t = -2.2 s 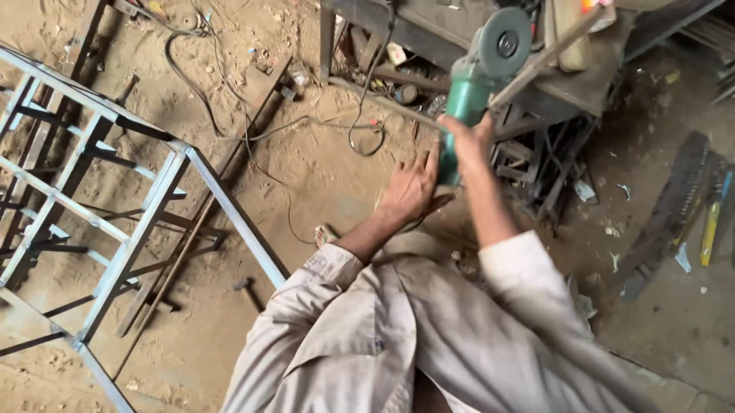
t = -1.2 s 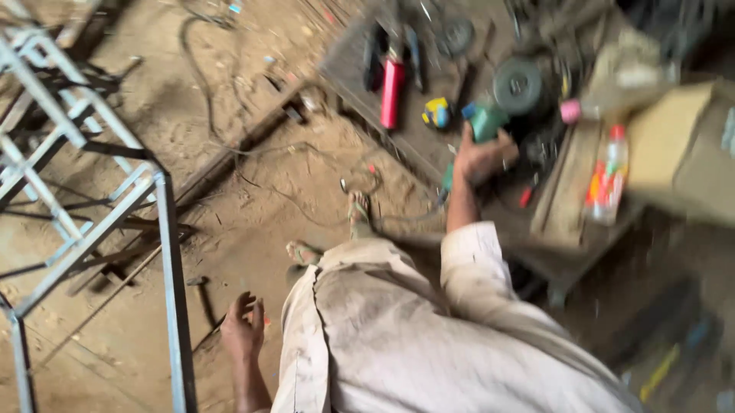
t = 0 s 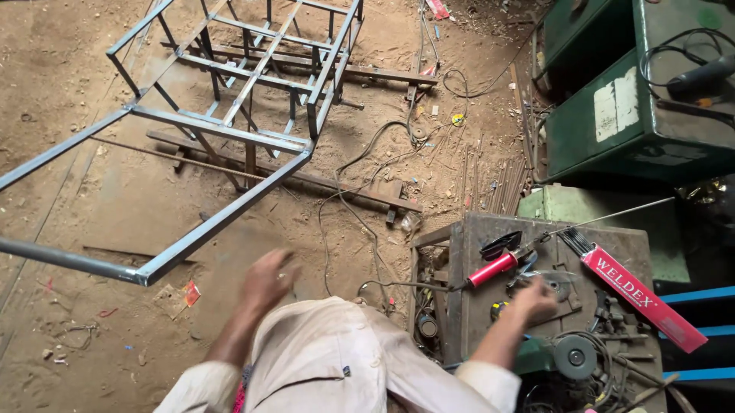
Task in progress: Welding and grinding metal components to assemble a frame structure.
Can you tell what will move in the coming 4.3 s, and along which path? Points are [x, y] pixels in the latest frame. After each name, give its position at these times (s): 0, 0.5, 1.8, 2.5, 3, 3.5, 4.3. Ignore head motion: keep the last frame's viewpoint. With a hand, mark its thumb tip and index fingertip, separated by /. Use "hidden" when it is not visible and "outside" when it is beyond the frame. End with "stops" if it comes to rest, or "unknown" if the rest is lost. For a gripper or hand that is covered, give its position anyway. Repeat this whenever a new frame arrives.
thin-framed eyeglasses: [549, 279] [427, 239] [350, 325] [327, 393] outside outside outside
left hand: [301, 269]/[296, 254] [406, 267]/[419, 245] [346, 293]/[357, 302] [351, 364]/[351, 365] [351, 412]/[353, 394] [363, 406]/outside outside/[359, 400]
right hand: [537, 274]/[534, 276] [422, 248]/[419, 253] [348, 332]/[353, 340] [321, 407]/[331, 409] outside outside outside

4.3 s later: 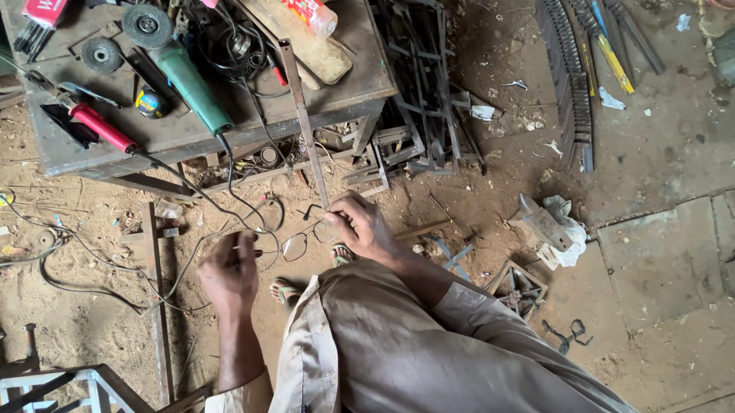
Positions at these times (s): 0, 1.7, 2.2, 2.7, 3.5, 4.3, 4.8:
green angle grinder: [178, 71] [178, 71] [178, 71] [178, 71] [173, 74] outside outside

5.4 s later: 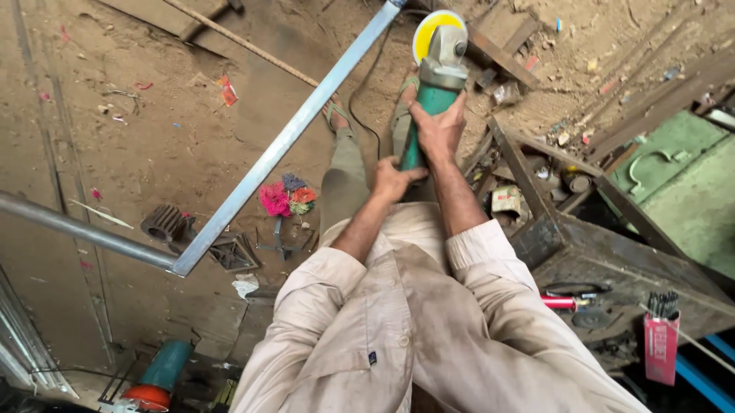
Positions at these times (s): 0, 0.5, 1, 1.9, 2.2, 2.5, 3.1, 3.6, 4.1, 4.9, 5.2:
green angle grinder: [434, 98] [442, 84] [445, 81] [442, 67] [414, 52] [407, 39] [405, 34] [404, 58] [399, 44] [389, 13] [386, 12]
left hand: [427, 175]/[412, 167] [429, 180]/[414, 147] [412, 171]/[409, 145] [436, 145]/[401, 93] [425, 109]/[387, 65] [421, 97]/[385, 65] [425, 92]/[386, 59] [407, 119]/[374, 68] [404, 100]/[369, 56] [397, 73]/[358, 27] [346, 73]/[351, 13]
right hand: [411, 102]/[459, 86] [419, 92]/[463, 69] [421, 83]/[464, 65] [415, 79]/[448, 66] [392, 65]/[406, 59] [386, 53]/[404, 52] [386, 47]/[402, 53] [382, 62]/[393, 65] [381, 51]/[393, 59] [364, 23]/[394, 35] [358, 1]/[390, 16]

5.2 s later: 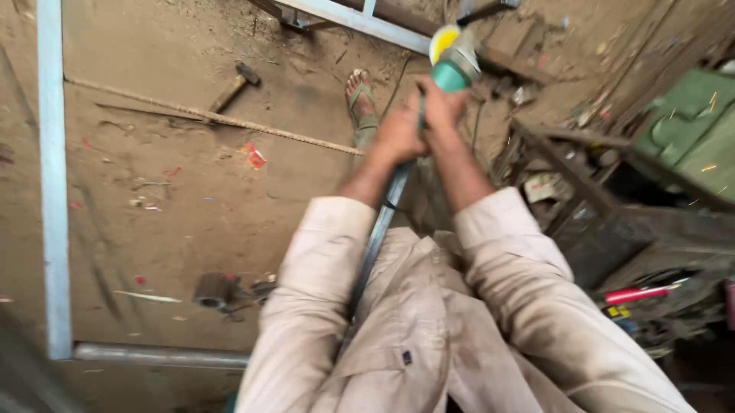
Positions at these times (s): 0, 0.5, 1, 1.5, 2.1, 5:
green angle grinder: [448, 78] [397, 62] [403, 65] [408, 68] [411, 50] outside
left hand: [426, 144]/[417, 88] [360, 118]/[371, 51] [367, 122]/[377, 53] [386, 131]/[381, 62] [430, 117]/[386, 77] outside
right hand: [422, 76]/[447, 77] [376, 52]/[402, 80] [382, 55]/[408, 80] [385, 63]/[414, 81] [388, 66]/[420, 44] outside

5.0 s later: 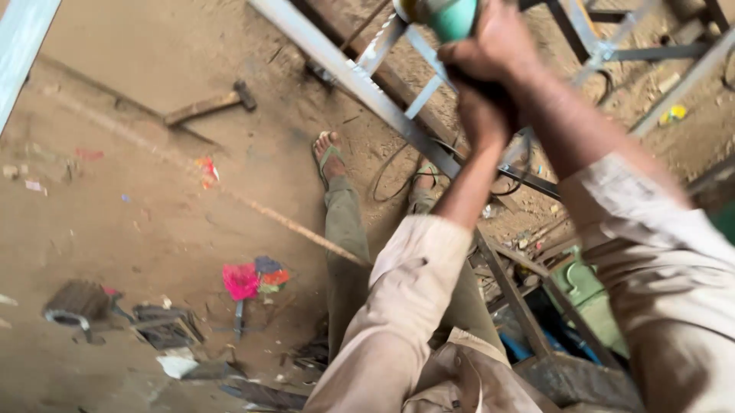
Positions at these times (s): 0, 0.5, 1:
green angle grinder: [457, 23] [524, 25] [519, 35]
left hand: [501, 63]/[481, 60] [533, 46]/outside [534, 65]/[516, 7]

